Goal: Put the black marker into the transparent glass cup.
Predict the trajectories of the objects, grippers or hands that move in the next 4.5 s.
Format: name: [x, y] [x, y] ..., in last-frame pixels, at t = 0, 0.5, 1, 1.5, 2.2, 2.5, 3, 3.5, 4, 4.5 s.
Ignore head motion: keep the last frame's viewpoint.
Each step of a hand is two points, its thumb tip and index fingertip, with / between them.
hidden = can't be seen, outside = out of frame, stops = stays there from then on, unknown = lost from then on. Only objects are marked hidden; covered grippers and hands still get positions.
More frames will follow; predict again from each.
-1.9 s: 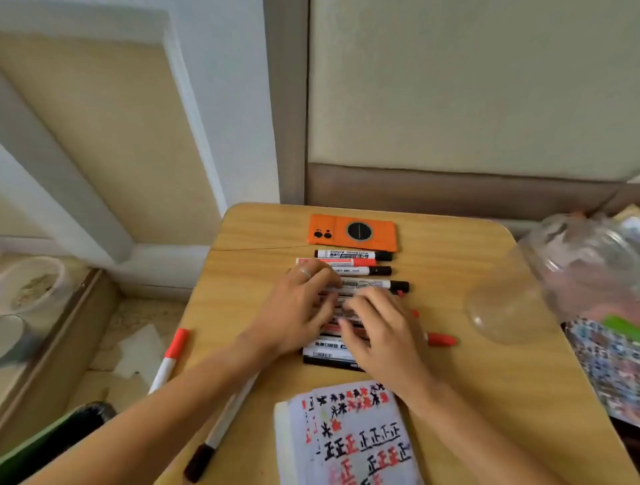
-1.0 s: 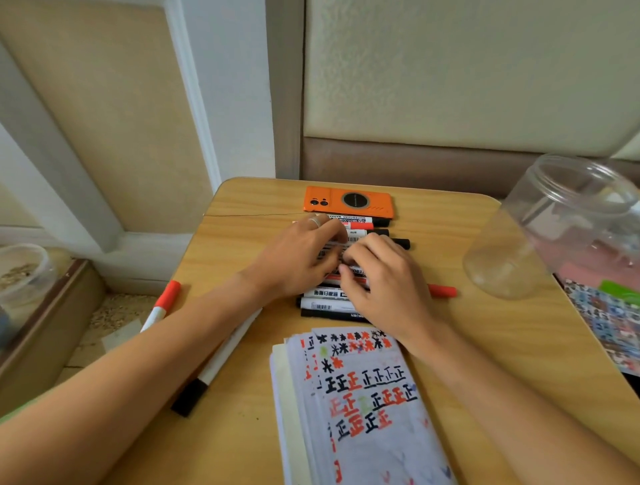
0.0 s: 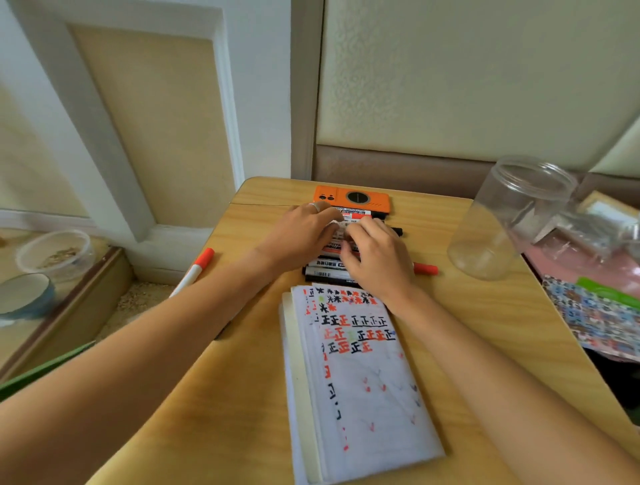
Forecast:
thin black marker: [331, 281] [331, 281] [331, 281] [331, 281] [364, 292] [381, 298] [358, 313] [340, 330] [330, 343] [324, 341]
left hand: [336, 223]/[340, 219] [292, 226]/[305, 231] [335, 302]/[340, 277] [339, 306]/[330, 272] [325, 329]/[329, 306] [327, 344]/[330, 321] [311, 357]/[323, 340] [315, 353]/[311, 339] [316, 349]/[326, 342] [313, 347]/[321, 343]
right hand: [349, 241]/[350, 239] [358, 253]/[360, 261] [344, 283]/[345, 285] [356, 285]/[360, 282] [390, 304]/[385, 291] [404, 308]/[402, 296] [342, 330]/[346, 332] [364, 324]/[365, 303] [331, 357]/[332, 343] [325, 358]/[335, 352]

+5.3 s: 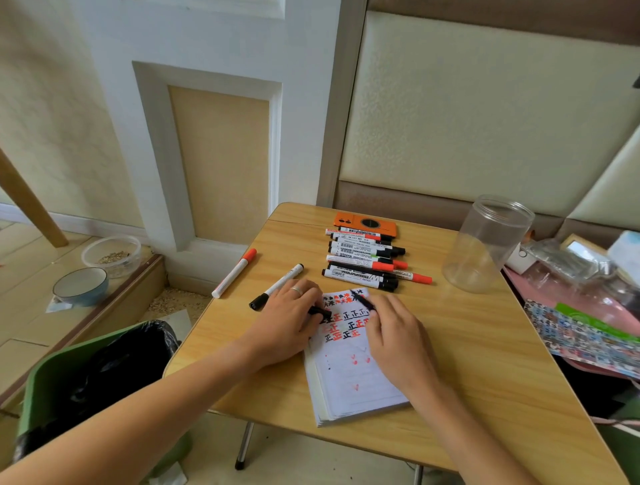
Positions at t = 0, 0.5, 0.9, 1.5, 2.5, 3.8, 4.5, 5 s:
thin black marker: [367, 303] [385, 321] [374, 310] [368, 329] [368, 328] [383, 317] [360, 314] [351, 308]
left hand: [321, 312]/[323, 306] [331, 322]/[329, 299] [329, 326]/[326, 294] [329, 332]/[326, 298] [329, 333]/[325, 303] [319, 317]/[326, 307] [324, 319]/[330, 311] [336, 301]/[341, 302]
right hand: [374, 309]/[365, 297] [348, 304]/[352, 314] [341, 321]/[347, 329] [336, 336]/[351, 341] [338, 335]/[351, 341] [350, 315]/[357, 324] [340, 309]/[333, 313] [356, 311]/[363, 311]

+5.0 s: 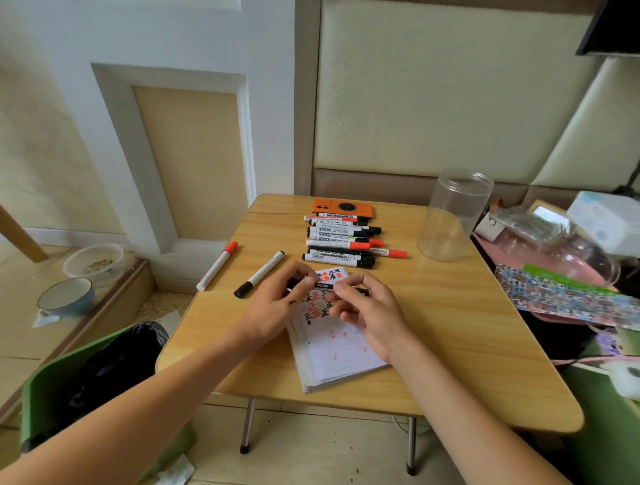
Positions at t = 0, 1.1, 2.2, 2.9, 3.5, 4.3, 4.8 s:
thin black marker: [330, 286] [329, 276] [455, 196] [423, 260] stops
white marker with black cap: [338, 258] [338, 258] [338, 258] [338, 258] [327, 260] [346, 269] [350, 280]
transparent cup: [454, 215] [454, 215] [454, 215] [430, 245] stops
left hand: [314, 280]/[319, 281] [321, 317]/[306, 271] [328, 290]/[338, 277] [329, 296]/[336, 280] [325, 295]/[333, 278] [334, 292]/[330, 283] [337, 272]/[329, 281]
right hand: [334, 288]/[340, 287] [353, 283]/[351, 284] [464, 170]/[475, 171] [423, 213]/[426, 214] [346, 254]/[341, 254] [338, 273]/[338, 264] [346, 284]/[348, 278]

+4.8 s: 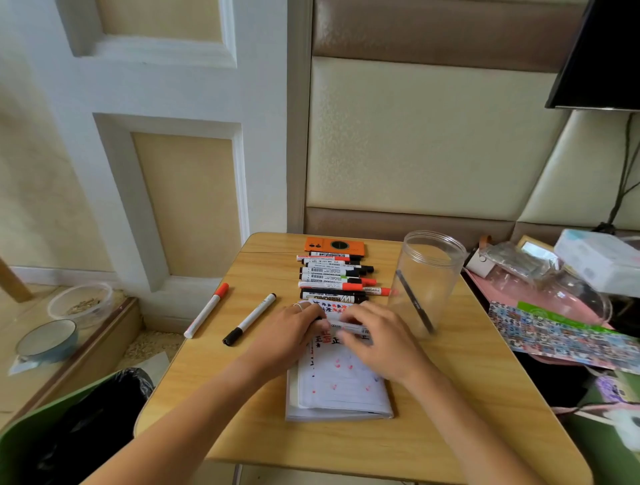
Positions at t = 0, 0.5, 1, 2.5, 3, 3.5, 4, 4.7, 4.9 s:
white marker with black cap: [342, 325] [326, 332] hidden [327, 331] [324, 329] [341, 327] [361, 324] [356, 340] [354, 340]
left hand: [329, 318]/[321, 326] [322, 325]/[317, 337] [320, 326]/[314, 342] [300, 297]/[302, 297] [311, 301]/[310, 295] [319, 362]/[311, 322] [315, 365]/[316, 323] [320, 376]/[324, 328] [320, 377]/[323, 329]
right hand: [339, 330]/[341, 323] [319, 334]/[324, 326] [313, 336]/[319, 329] [315, 336]/[325, 327] [322, 334]/[327, 330] [343, 320]/[334, 304] [336, 329]/[332, 320] [328, 344]/[335, 350] [328, 344]/[333, 350]

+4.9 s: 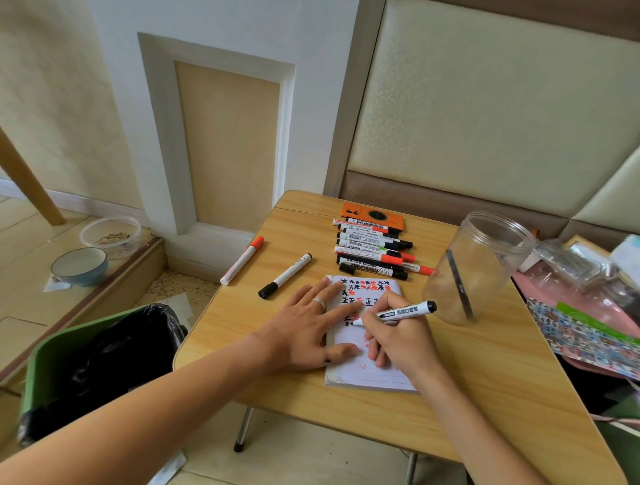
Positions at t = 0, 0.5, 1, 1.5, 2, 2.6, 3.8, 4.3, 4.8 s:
white marker with black cap: [397, 314] [399, 312] [397, 312] [400, 311] [397, 312] [398, 306] [398, 304] [365, 302] [362, 306]
left hand: [357, 345]/[361, 297] [356, 344]/[361, 297] [356, 344]/[361, 297] [356, 345]/[361, 297] [356, 343]/[362, 297] [344, 266]/[350, 250] [351, 288]/[362, 282] [342, 297]/[345, 291] [372, 313]/[373, 300]
right hand: [365, 314]/[372, 320] [367, 313]/[373, 319] [365, 313]/[370, 319] [369, 314]/[375, 319] [366, 314]/[370, 321] [371, 299]/[373, 296] [381, 296]/[381, 300] [396, 291]/[391, 294] [382, 300]/[379, 309]

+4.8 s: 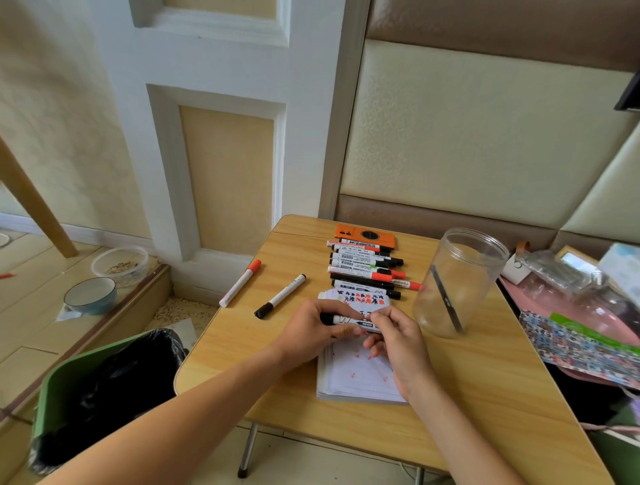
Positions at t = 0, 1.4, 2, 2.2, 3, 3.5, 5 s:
white marker with black cap: [353, 322] [373, 311] [488, 212] [491, 214] [446, 306] [445, 292] [445, 292]
black-capped marker with bold label: [360, 289] [360, 289] [360, 289] [360, 289] [360, 289] [360, 289] [354, 318]
left hand: [359, 328]/[361, 316] [350, 344]/[338, 291] [347, 340]/[353, 309] [346, 339]/[353, 310] [344, 332]/[352, 310] [341, 331]/[350, 310] [341, 317]/[332, 324]
right hand: [371, 315]/[368, 324] [388, 298]/[396, 293] [493, 189]/[498, 178] [503, 195]/[507, 182] [443, 245]/[449, 263] [383, 276]/[375, 278] [354, 323]/[355, 314]

